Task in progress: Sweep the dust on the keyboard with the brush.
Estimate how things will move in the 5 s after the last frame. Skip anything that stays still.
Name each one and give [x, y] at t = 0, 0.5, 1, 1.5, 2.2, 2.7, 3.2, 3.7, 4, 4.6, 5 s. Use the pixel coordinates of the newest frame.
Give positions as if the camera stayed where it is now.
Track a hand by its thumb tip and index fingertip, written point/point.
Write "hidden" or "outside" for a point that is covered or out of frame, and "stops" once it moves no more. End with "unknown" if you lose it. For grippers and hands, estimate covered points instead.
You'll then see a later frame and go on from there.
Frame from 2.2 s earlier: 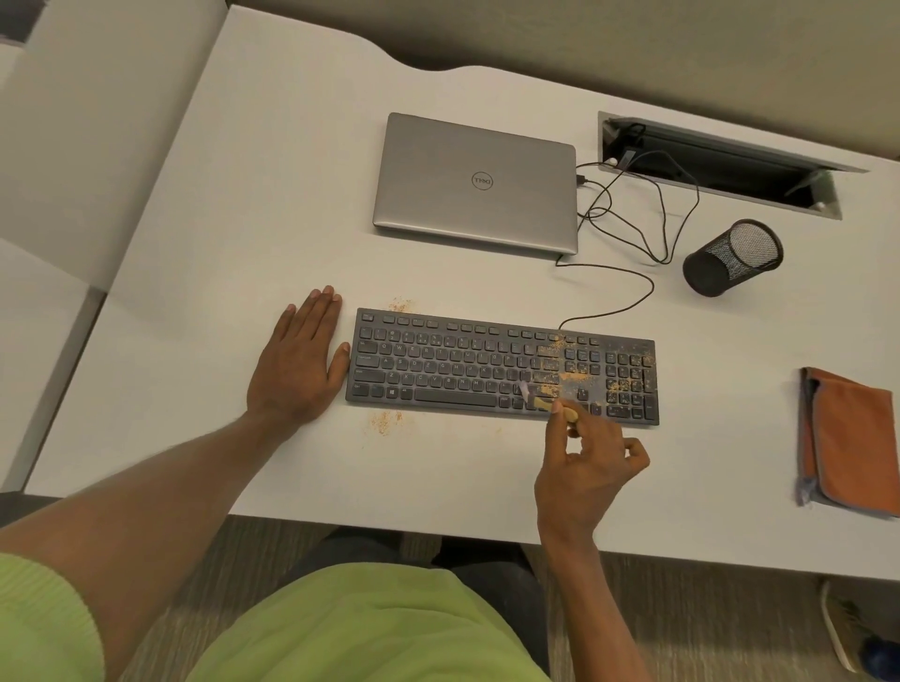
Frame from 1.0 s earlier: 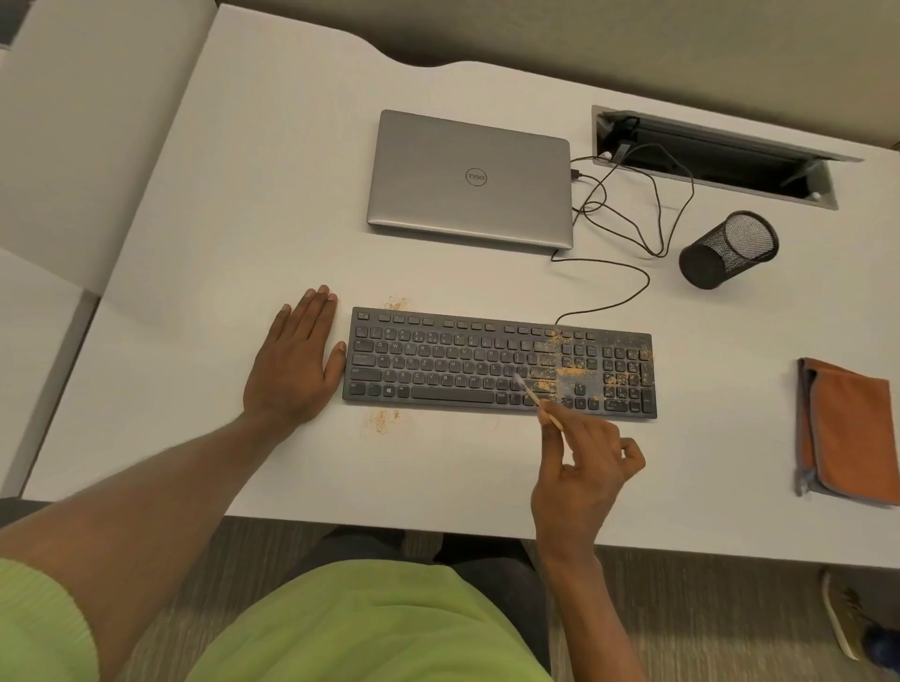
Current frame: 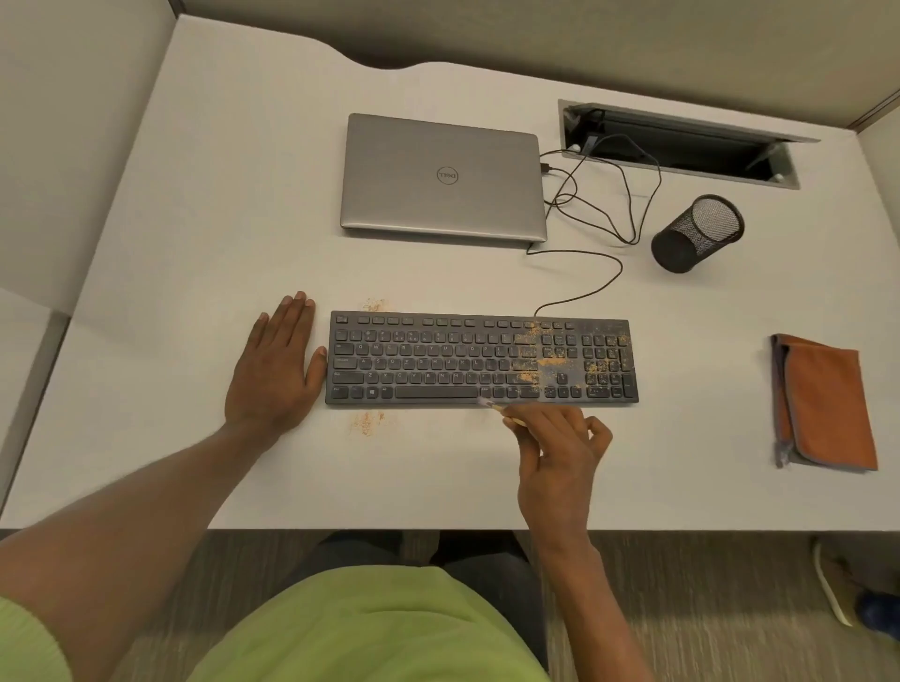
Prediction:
small wooden-handled brush: [503, 412] [508, 397] [510, 395] [552, 393] [572, 365] [550, 294] [555, 293] [553, 295] [556, 312] [536, 323] [527, 319]
right hand: [514, 424]/[506, 408] [511, 402]/[506, 388] [515, 403]/[509, 388] [566, 401]/[566, 391] [583, 364]/[578, 364] [563, 284]/[558, 284] [574, 280]/[568, 282] [570, 293]/[564, 291] [573, 306]/[566, 309] [546, 319]/[543, 321] [541, 316]/[535, 314]

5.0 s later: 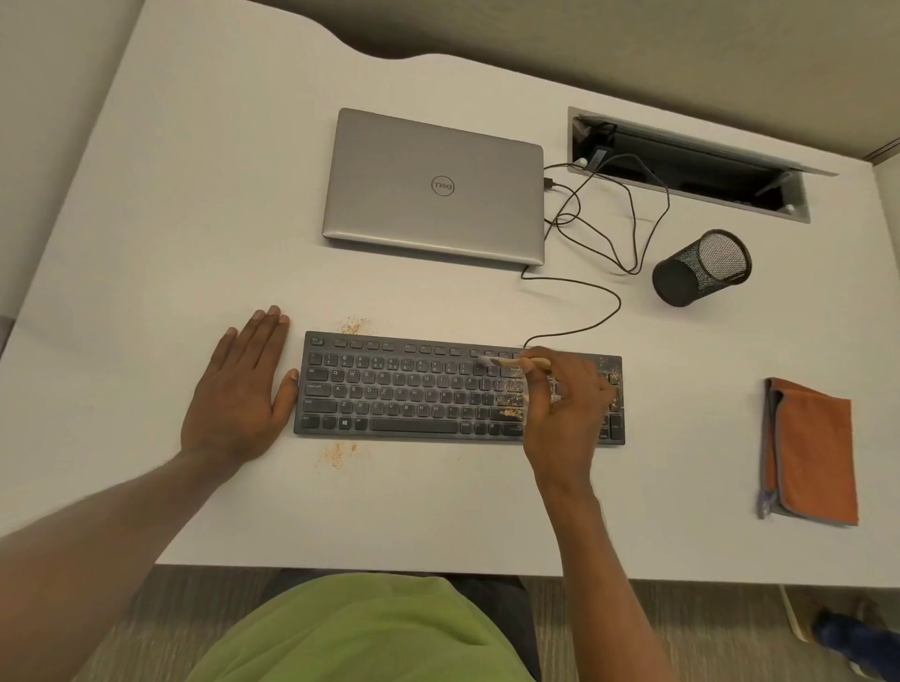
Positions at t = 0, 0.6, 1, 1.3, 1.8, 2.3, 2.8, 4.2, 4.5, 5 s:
small wooden-handled brush: [515, 363] [532, 357] [530, 365] [560, 368] [544, 374] [544, 380] [551, 384] [529, 401] [522, 413] [542, 400]
right hand: [530, 361]/[524, 358] [550, 351]/[542, 349] [549, 359]/[541, 358] [577, 369]/[570, 370] [564, 376]/[555, 373] [558, 385]/[550, 376] [566, 387]/[565, 380] [538, 406]/[541, 398] [528, 418]/[529, 411] [550, 405]/[542, 395]

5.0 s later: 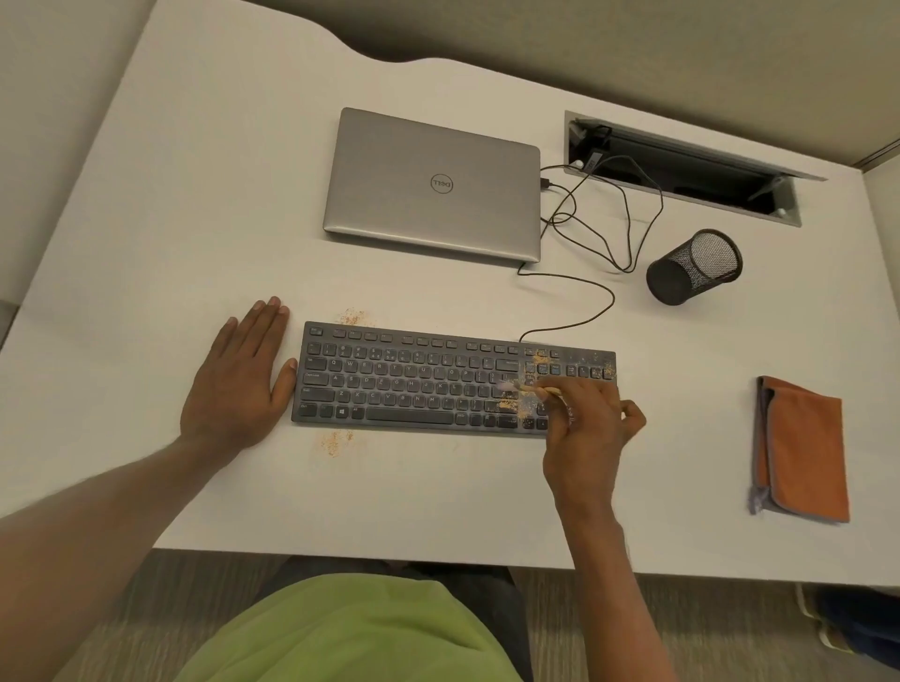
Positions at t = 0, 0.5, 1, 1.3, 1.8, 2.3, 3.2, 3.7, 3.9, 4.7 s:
small wooden-handled brush: [536, 389] [543, 389] [554, 380] [551, 379] [530, 388] [526, 391] [539, 402] [494, 404] [524, 407] [541, 410]
right hand: [544, 395]/[536, 384] [557, 397]/[549, 385] [574, 375]/[569, 377] [576, 372]/[566, 378] [542, 393]/[542, 383] [540, 399]/[537, 388] [553, 405]/[553, 399] [507, 408]/[506, 396] [536, 414]/[534, 402] [550, 417]/[546, 403]

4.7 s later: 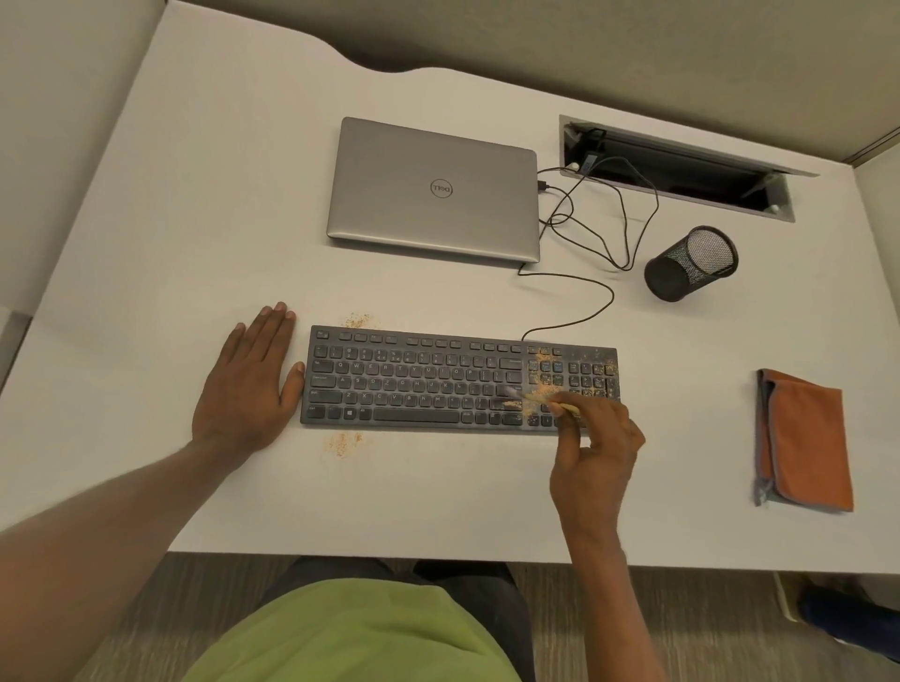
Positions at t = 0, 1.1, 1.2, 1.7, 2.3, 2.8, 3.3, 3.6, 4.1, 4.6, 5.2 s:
small wooden-handled brush: [546, 405] [533, 406] [533, 406] [514, 411] [506, 420] [519, 403] [516, 409] [516, 433] [504, 419] [502, 418] [502, 430]
right hand: [555, 412]/[550, 399] [557, 404]/[554, 398] [554, 403]/[553, 397] [532, 415]/[528, 408] [519, 428]/[514, 416] [525, 413]/[531, 400] [524, 417]/[528, 407] [525, 431]/[527, 426] [512, 427]/[513, 417] [510, 422]/[509, 414] [514, 436]/[516, 425]

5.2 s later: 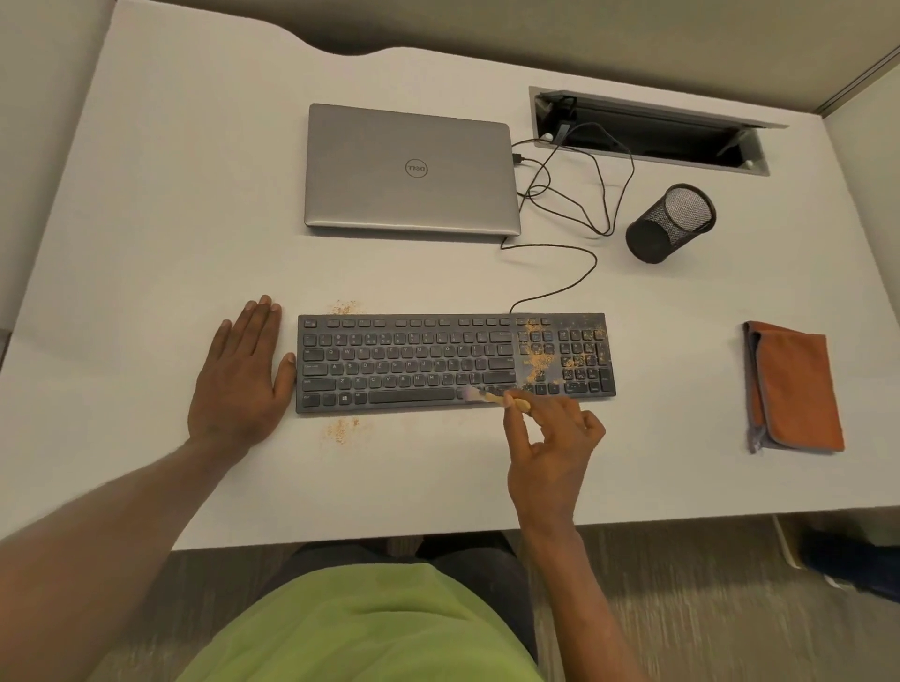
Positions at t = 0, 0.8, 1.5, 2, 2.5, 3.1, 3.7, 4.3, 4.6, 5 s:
small wooden-handled brush: [496, 399] [562, 401] [567, 331] [551, 318] [544, 327] [548, 317] [547, 336] [556, 328] [558, 311] [571, 316]
right hand: [509, 403]/[510, 393] [576, 404]/[575, 398] [586, 324]/[575, 328] [573, 306]/[562, 310] [558, 323]/[552, 328] [566, 314]/[558, 317] [556, 335]/[554, 332] [571, 323]/[567, 325] [575, 311]/[571, 308] [593, 310]/[584, 310]

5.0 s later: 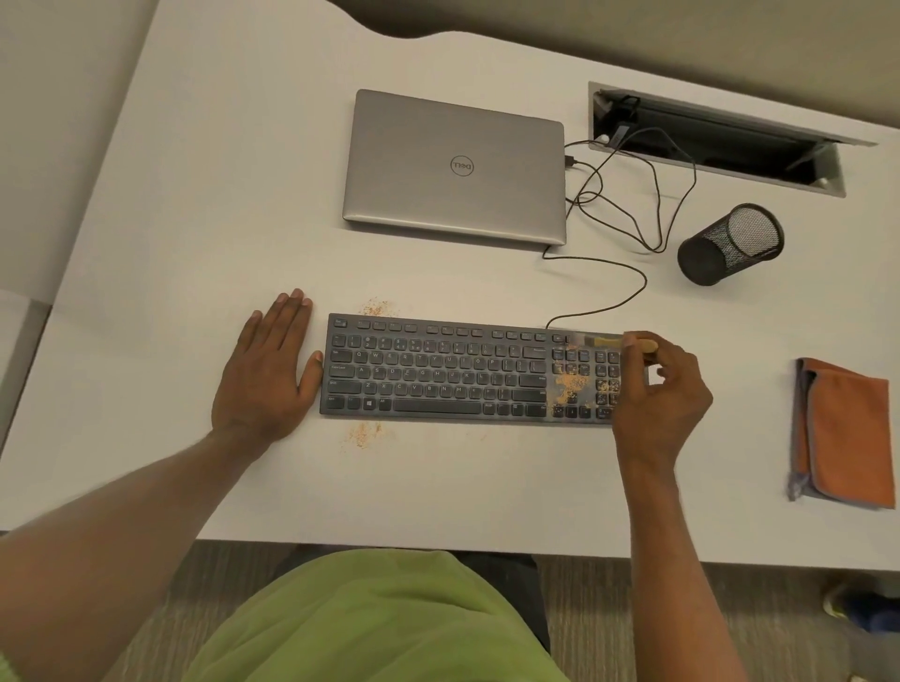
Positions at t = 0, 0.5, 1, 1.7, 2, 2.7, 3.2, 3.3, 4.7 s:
small wooden-handled brush: [615, 343] [626, 341] [622, 342] [570, 332] [587, 330] [609, 341] [632, 344] [634, 338] [681, 335]
right hand: [640, 340]/[629, 337] [649, 343]/[641, 338] [643, 342]/[635, 338] [589, 325]/[577, 319] [608, 327]/[597, 322] [631, 343]/[620, 338] [655, 345]/[642, 339] [651, 335]/[642, 332] [706, 333]/[697, 326]

